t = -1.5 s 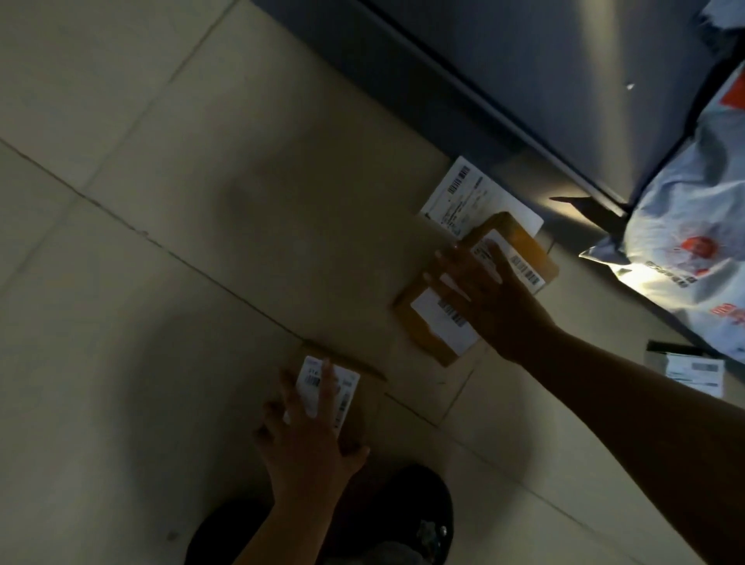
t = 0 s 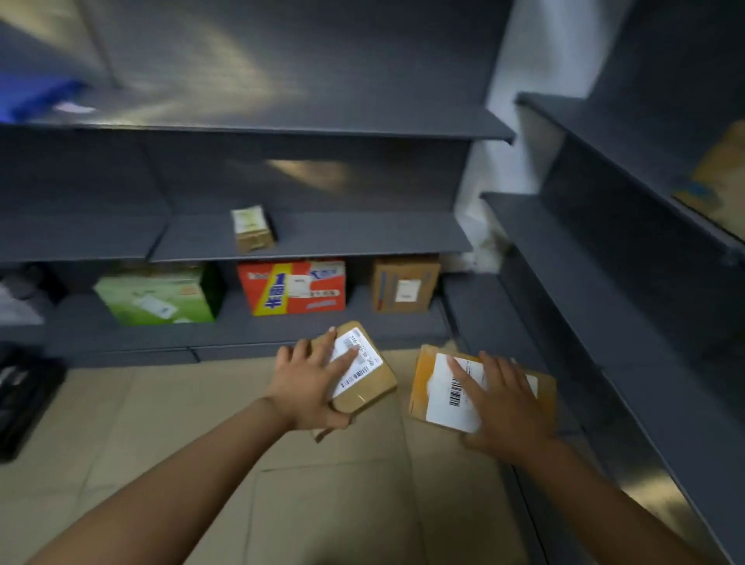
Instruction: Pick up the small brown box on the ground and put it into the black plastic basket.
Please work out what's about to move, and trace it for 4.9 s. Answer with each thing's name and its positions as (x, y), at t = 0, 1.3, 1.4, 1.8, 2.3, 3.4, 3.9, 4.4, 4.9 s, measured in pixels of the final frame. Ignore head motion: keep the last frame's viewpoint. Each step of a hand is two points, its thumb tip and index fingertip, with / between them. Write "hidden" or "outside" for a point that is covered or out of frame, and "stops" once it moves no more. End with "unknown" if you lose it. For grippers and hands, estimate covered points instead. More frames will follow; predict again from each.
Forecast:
small brown cardboard box: (352, 373) outside outside outside outside outside outside outside outside
brown box with orange tape: (480, 394) outside outside outside outside outside outside outside outside
left hand: (355, 420)/(357, 344) outside outside outside outside outside outside outside outside
right hand: (454, 450)/(450, 355) outside outside outside outside outside outside outside outside

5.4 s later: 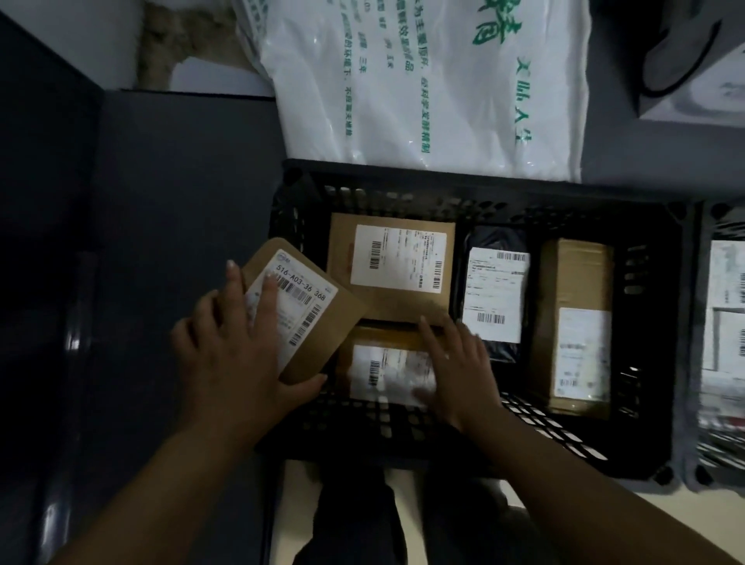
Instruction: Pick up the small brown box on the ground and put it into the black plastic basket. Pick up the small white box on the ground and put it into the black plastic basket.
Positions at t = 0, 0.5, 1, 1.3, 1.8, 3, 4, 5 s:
small brown cardboard box: (292, 312) (339, 322) (416, 286) (383, 260) (391, 248) hidden hidden hidden
brown box with orange tape: (398, 368) (381, 362) (381, 360) (381, 360) (381, 360) hidden hidden hidden
left hand: (328, 380)/(262, 281) (350, 393)/(312, 285) (384, 357)/(406, 260) (372, 288)/(397, 235) (411, 307)/(433, 237) unknown
right hand: (408, 383)/(426, 311) (404, 383)/(410, 325) (521, 329)/(535, 280) (511, 356)/(523, 304) (564, 335)/(585, 273) unknown

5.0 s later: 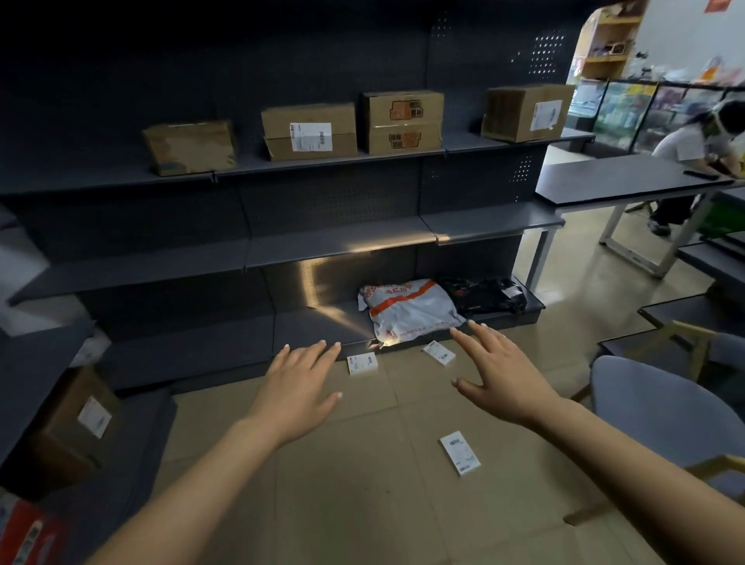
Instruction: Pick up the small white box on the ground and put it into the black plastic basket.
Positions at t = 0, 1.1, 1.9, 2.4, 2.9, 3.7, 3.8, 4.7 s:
small white labeled box: (362, 363) (362, 363) (362, 363) (362, 363) (362, 363) (362, 363) (361, 362) (368, 395)
left hand: (345, 385)/(340, 333) (350, 268)/(347, 251) (345, 264)/(335, 253) (377, 270)/(356, 266) (402, 321)/(378, 325) (389, 383)/(370, 387) (384, 387)/(365, 389) (415, 422)/(403, 438)
right hand: (448, 374)/(450, 319) (412, 263)/(415, 245) (390, 250)/(385, 240) (403, 250)/(389, 248) (413, 294)/(396, 291) (389, 357)/(377, 354) (382, 363)/(369, 359) (387, 390)/(366, 382)

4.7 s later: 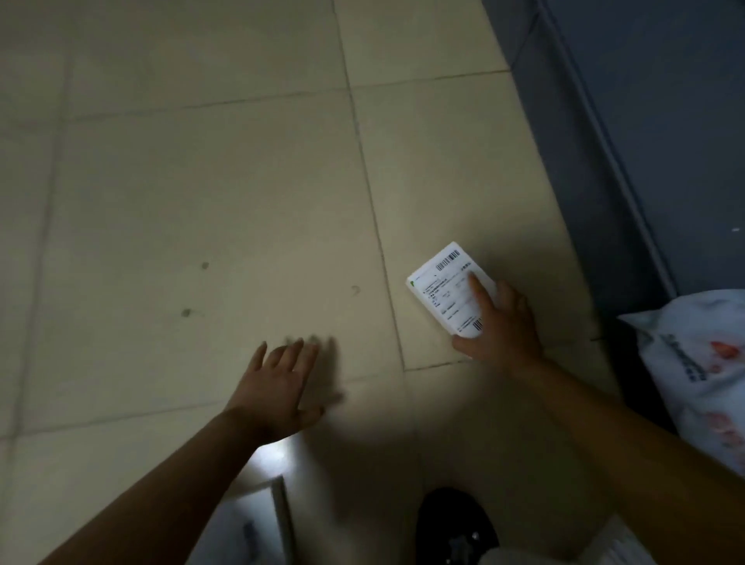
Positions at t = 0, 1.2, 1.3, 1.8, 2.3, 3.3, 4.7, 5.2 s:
small white labeled box: (454, 294) (343, 289) (331, 267) hidden hidden hidden hidden hidden
small white labeled box: (244, 527) (201, 385) (173, 365) hidden hidden hidden hidden hidden
left hand: (316, 417)/(297, 369) (169, 483)/(117, 394) (119, 476)/(69, 371) unknown
right hand: (451, 338)/(474, 271) (322, 360)/(329, 257) (304, 345)/(305, 219) unknown

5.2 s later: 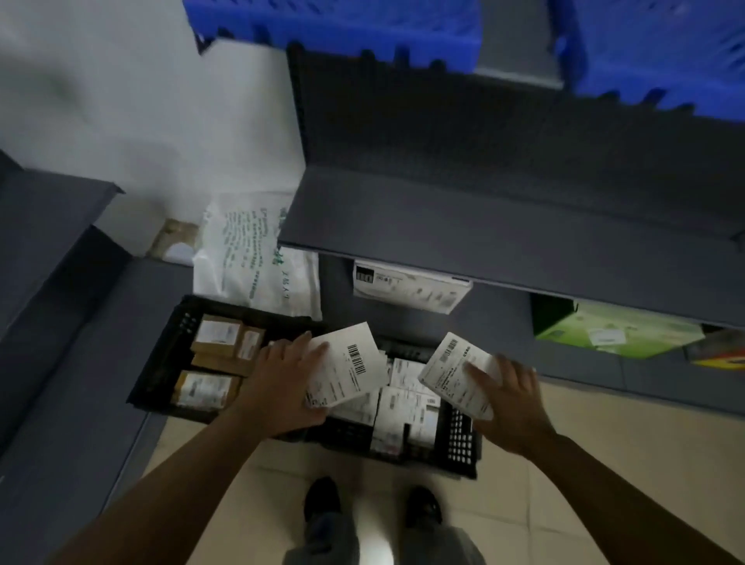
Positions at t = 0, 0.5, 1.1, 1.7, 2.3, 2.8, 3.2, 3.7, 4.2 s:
small white labeled box: (464, 376) (432, 397) (415, 374) (416, 375) (416, 375) hidden hidden hidden hidden
small white labeled box: (342, 366) (361, 394) (357, 396) (358, 395) (358, 395) hidden hidden hidden hidden
left hand: (328, 418)/(324, 345) (341, 428)/(351, 379) (343, 419)/(354, 387) (362, 391)/(363, 365) (482, 393)/(511, 339) outside unknown
right hand: (467, 418)/(469, 358) (430, 430)/(431, 385) (417, 392)/(409, 368) (410, 388)/(412, 362) (567, 444)/(604, 393) unknown

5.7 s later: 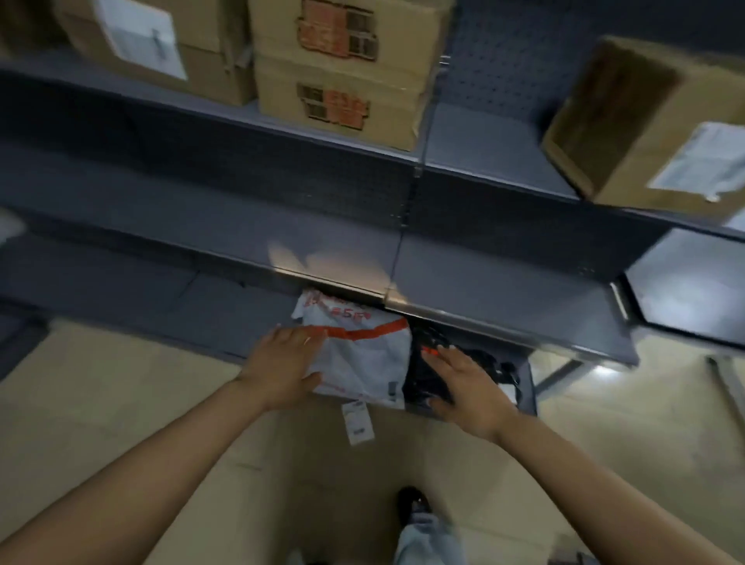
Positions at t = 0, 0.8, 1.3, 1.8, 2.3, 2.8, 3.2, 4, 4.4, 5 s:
small white labeled box: (357, 422) (357, 422) (357, 422) (351, 426) (288, 383) (152, 320) outside hidden hidden hidden
left hand: (317, 379)/(317, 339) (292, 416)/(270, 401) (298, 449)/(282, 436) (298, 452)/(282, 443) (248, 411)/(221, 399) (117, 399)/outside outside unknown
right hand: (425, 394)/(425, 343) (375, 412)/(372, 387) (350, 440)/(365, 423) (343, 445)/(353, 414) (307, 410)/(288, 364) (217, 358)/(135, 281) (15, 499)/outside unknown

